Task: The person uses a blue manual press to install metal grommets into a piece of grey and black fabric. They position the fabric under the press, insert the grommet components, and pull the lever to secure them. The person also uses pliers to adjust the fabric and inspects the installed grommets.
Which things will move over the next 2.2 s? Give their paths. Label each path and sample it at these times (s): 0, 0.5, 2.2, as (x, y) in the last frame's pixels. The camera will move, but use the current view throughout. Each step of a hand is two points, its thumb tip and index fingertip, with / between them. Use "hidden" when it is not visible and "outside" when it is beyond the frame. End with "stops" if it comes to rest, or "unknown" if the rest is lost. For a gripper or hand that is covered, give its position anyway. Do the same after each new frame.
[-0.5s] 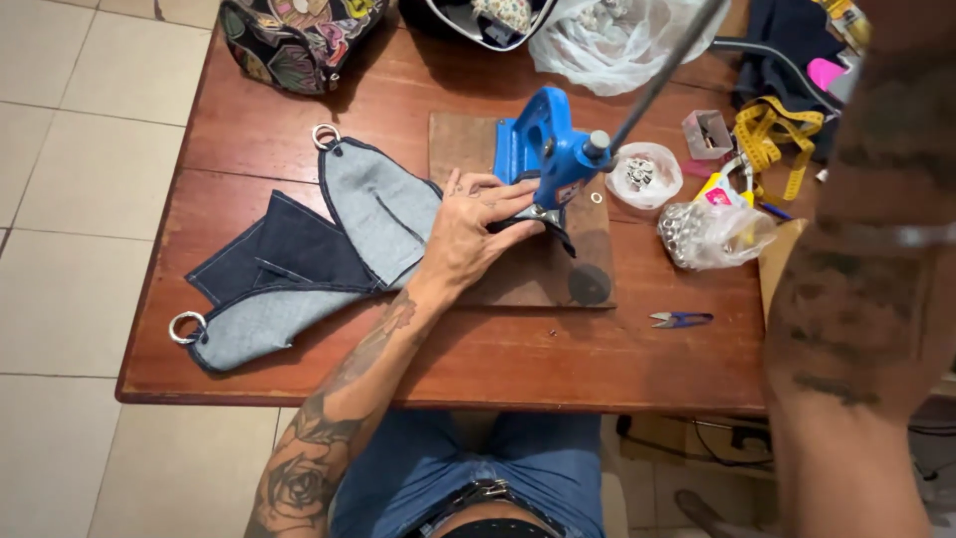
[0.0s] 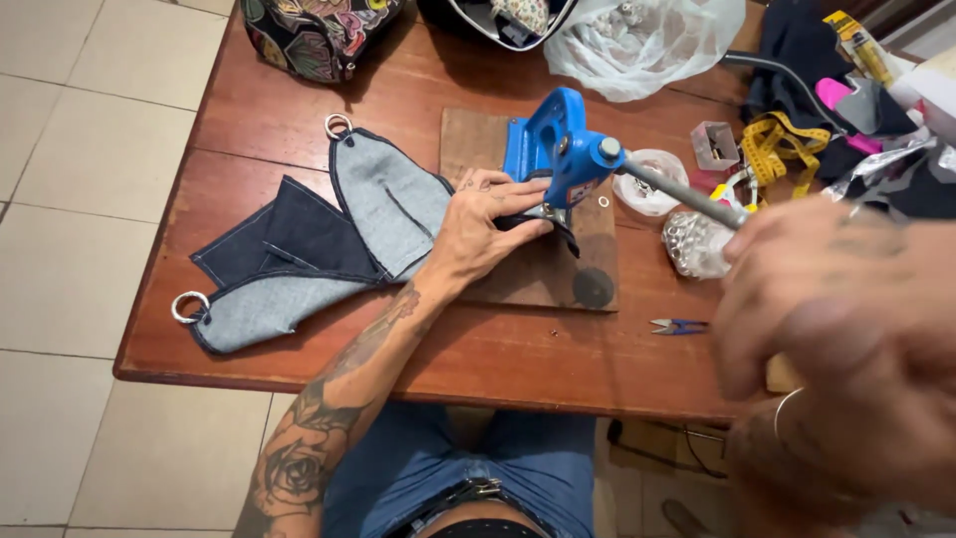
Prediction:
grey and black denim garment: (375, 229) (376, 235) (397, 223)
metal lever of the blue press: (690, 199) (615, 283) hidden
left hand: (548, 225)/(553, 196) (550, 242)/(549, 194) (512, 210)/(531, 194)
right hand: (828, 323)/(753, 407) (532, 473)/(606, 473) unknown

